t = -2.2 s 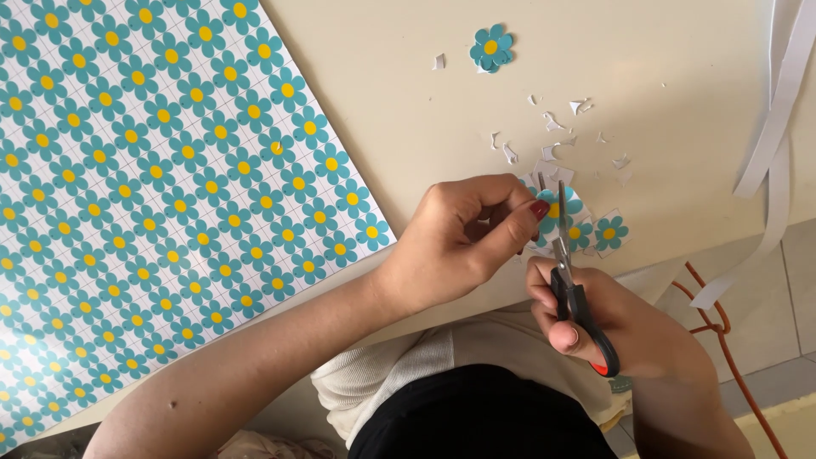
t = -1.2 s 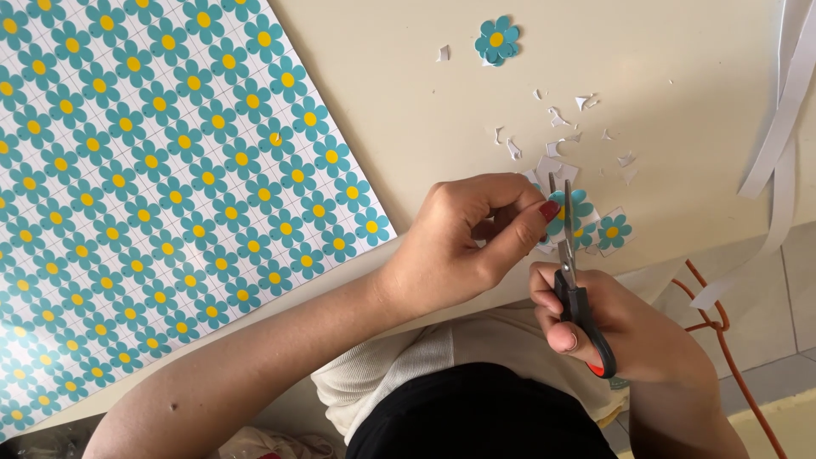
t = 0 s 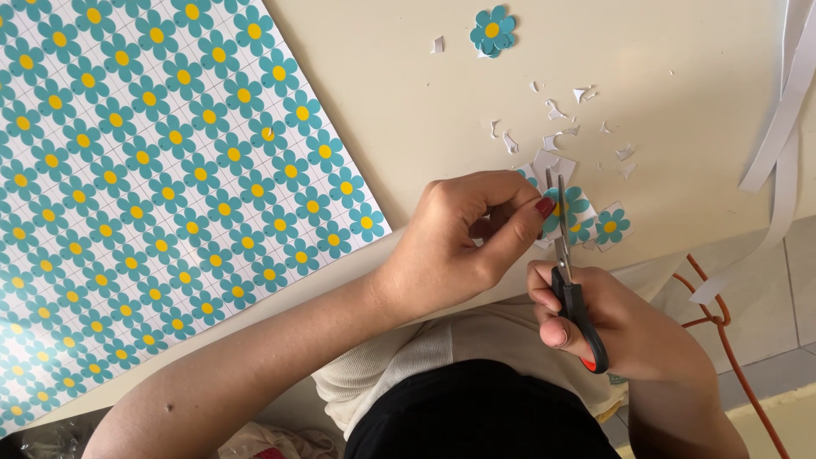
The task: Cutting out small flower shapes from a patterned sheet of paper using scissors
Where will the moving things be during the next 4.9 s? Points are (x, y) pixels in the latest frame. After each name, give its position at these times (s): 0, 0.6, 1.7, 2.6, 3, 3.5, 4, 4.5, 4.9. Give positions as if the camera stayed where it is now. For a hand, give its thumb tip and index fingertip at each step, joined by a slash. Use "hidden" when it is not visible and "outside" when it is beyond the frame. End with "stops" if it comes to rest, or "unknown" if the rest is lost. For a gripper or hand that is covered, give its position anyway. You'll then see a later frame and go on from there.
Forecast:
black and red scissors: (564, 264) (632, 256) (659, 217) (567, 258) (588, 266) (582, 252) (614, 266) (597, 277) (588, 271)
teal paper flower with white edge: (562, 208) (538, 170) (523, 260) (529, 286) (568, 338) (550, 284) (526, 208) (572, 224) (570, 230)
left hand: (537, 207)/(512, 239) (516, 174)/(516, 206) (537, 258)/(536, 247) (596, 270)/(538, 271) (547, 333)/(578, 308) (607, 257)/(556, 262) (513, 206)/(542, 200) (566, 228)/(547, 193) (571, 234)/(562, 216)
right hand: (542, 325)/(565, 316) (577, 323)/(564, 300) (557, 266)/(550, 265) (548, 296)/(549, 269) (572, 319)/(575, 328) (564, 329)/(598, 254) (641, 374)/(574, 263) (604, 388)/(547, 262) (592, 372)/(552, 264)

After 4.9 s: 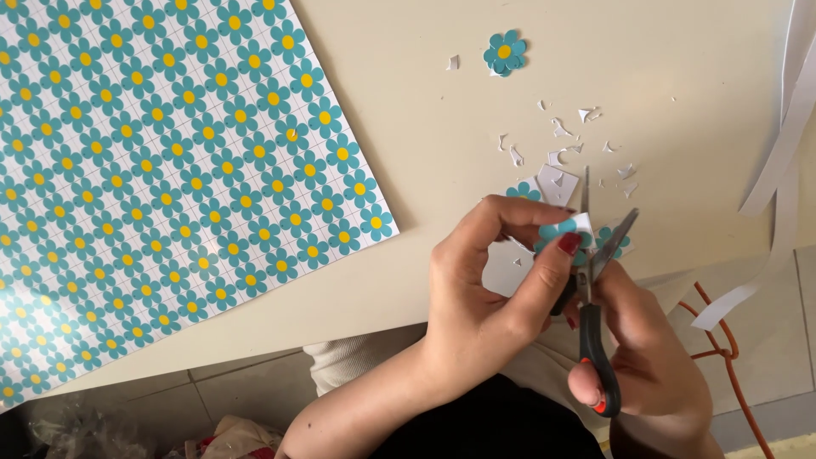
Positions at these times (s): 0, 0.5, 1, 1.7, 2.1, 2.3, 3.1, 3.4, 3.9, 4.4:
black and red scissors: (584, 282) (589, 276) (584, 257) (684, 215) (702, 205) (693, 206) (590, 313) (604, 306) (607, 293) (614, 287)
teal paper flower with white edge: (565, 237) (570, 247) (556, 228) (580, 250) (586, 242) (581, 243) (587, 237) (596, 242) (591, 238) (604, 238)
left hand: (566, 242)/(559, 224) (568, 239)/(554, 244) (551, 221)/(543, 216) (576, 256)/(557, 253) (577, 256)/(575, 239) (566, 252)/(572, 243) (568, 240)/(565, 221) (576, 247)/(575, 236) (571, 243)/(571, 228) (593, 248)/(577, 245)
right hand: (582, 377)/(551, 275) (585, 366)/(549, 264) (568, 342)/(545, 255) (594, 265)/(630, 214) (607, 253)/(651, 213) (599, 254)/(645, 213) (559, 383)/(583, 316) (588, 393)/(597, 305) (601, 377)/(561, 301) (621, 377)/(593, 336)

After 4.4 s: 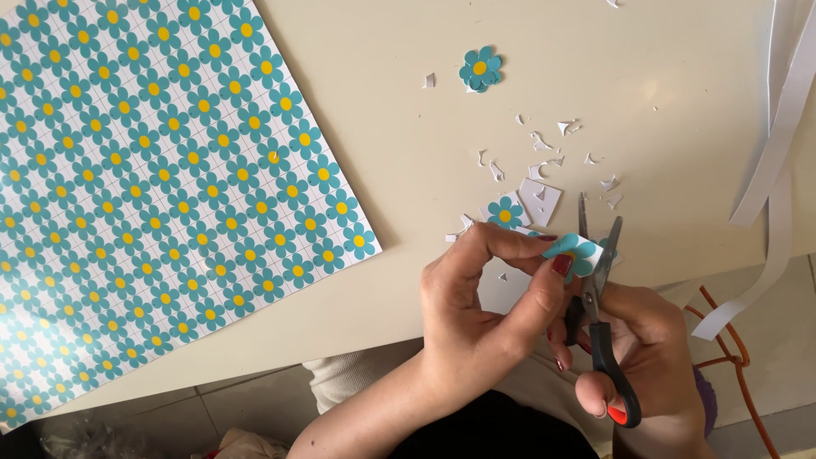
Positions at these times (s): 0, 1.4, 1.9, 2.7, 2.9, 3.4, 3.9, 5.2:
left hand: (563, 266)/(547, 263) (558, 262)/(547, 254) (557, 262)/(550, 257) (545, 255)/(503, 213) (545, 258)/(499, 207) (543, 254)/(491, 202) (544, 261)/(498, 207) (552, 266)/(509, 183)
right hand: (593, 399)/(576, 352) (582, 388)/(573, 353) (584, 388)/(573, 350) (575, 377)/(579, 349) (566, 373)/(573, 347) (544, 360)/(557, 321) (555, 368)/(548, 298) (566, 379)/(589, 361)

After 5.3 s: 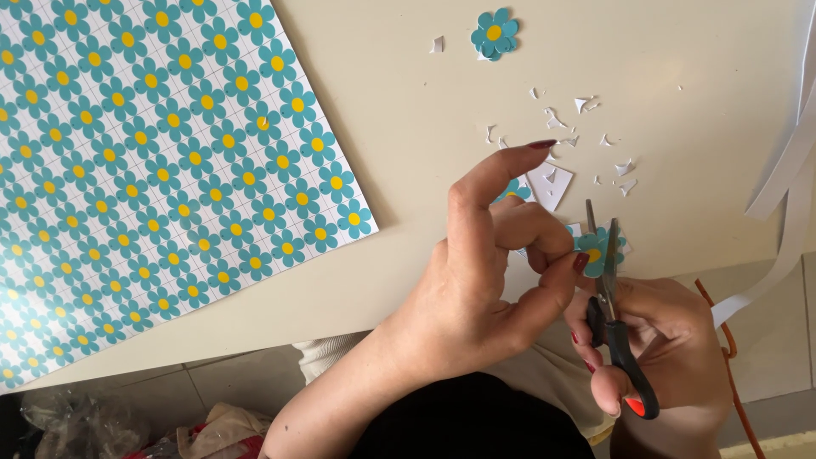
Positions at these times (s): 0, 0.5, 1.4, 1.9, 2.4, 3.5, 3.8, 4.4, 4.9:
black and red scissors: (607, 301) (607, 300) (608, 291) (598, 289) (595, 270) (613, 283) (607, 271) (613, 275) (648, 306)
teal paper flower with white edge: (595, 254) (598, 252) (609, 244) (592, 260) (595, 251) (615, 236) (626, 237) (630, 236) (634, 197)
left hand: (567, 259)/(536, 163) (564, 250)/(550, 190) (582, 245)/(553, 159) (558, 256)/(540, 163) (558, 252)/(553, 145) (581, 238)/(551, 171) (585, 240)/(573, 144) (591, 238)/(588, 134) (591, 204)/(581, 101)
right hand: (580, 378)/(601, 358) (567, 372)/(599, 351) (584, 368)/(589, 347) (598, 392)/(559, 295) (581, 362)/(552, 255) (623, 393)/(591, 328) (572, 348)/(595, 328) (595, 370)/(588, 320) (672, 428)/(603, 330)

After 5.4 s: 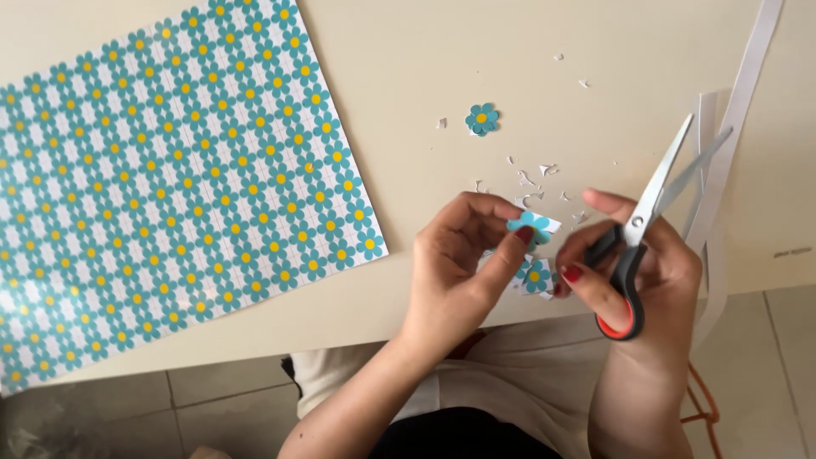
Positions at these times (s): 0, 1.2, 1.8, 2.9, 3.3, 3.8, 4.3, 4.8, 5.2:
black and red scissors: (637, 223) (621, 226) (636, 231) (541, 280) (545, 278) (540, 272) stops
teal paper flower with white edge: (533, 228) (533, 252) (536, 265) (521, 241) (525, 244) (529, 244) stops
left hand: (524, 235)/(517, 220) (532, 257)/(536, 263) (527, 255)/(524, 267) (515, 237)/(500, 264) (521, 239)/(501, 265) (526, 242)/(508, 270) (523, 246)/(512, 276) stops
right hand: (565, 267)/(589, 199) (557, 269)/(577, 212) (560, 269)/(588, 223) (541, 361)/(530, 276) (538, 356)/(540, 280) (528, 339)/(556, 287) (531, 336)/(540, 275) (533, 335)/(544, 275) (526, 332)/(553, 286)

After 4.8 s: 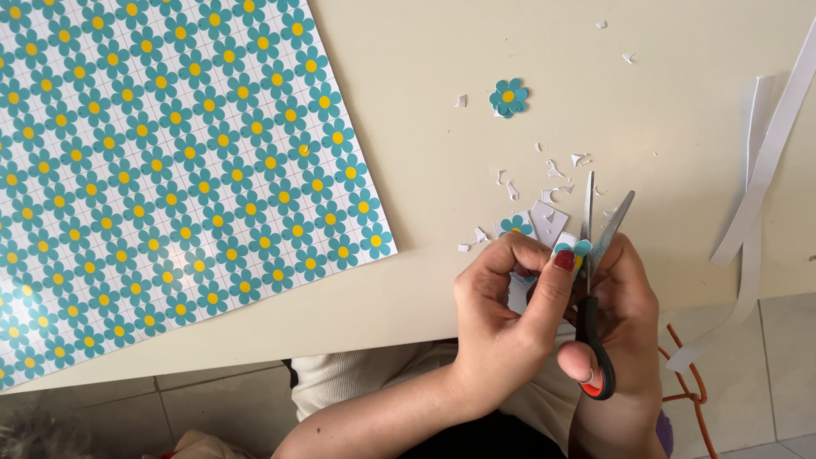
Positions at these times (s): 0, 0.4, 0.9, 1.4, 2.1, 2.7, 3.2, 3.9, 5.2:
black and red scissors: (585, 279) (587, 279) (587, 280) (591, 285) (593, 297) (592, 303) (586, 304) (677, 241) (697, 250)
teal paper flower with white edge: (573, 254) (573, 254) (573, 253) (577, 258) (578, 268) (580, 274) (574, 276) (553, 276) (562, 249)
left hand: (564, 255)/(550, 288) (565, 256)/(551, 286) (567, 253)/(550, 285) (569, 259)/(550, 286) (568, 265)/(548, 294) (562, 275)/(541, 291) (551, 279)/(534, 297) (546, 286)/(521, 297) (549, 251)/(547, 277)
right hand: (581, 365)/(578, 282) (575, 362)/(589, 295) (578, 362)/(586, 295) (580, 369)/(593, 304) (581, 380)/(599, 308) (581, 390)/(612, 317) (556, 389)/(608, 320) (607, 295)/(655, 243) (592, 249)/(671, 242)

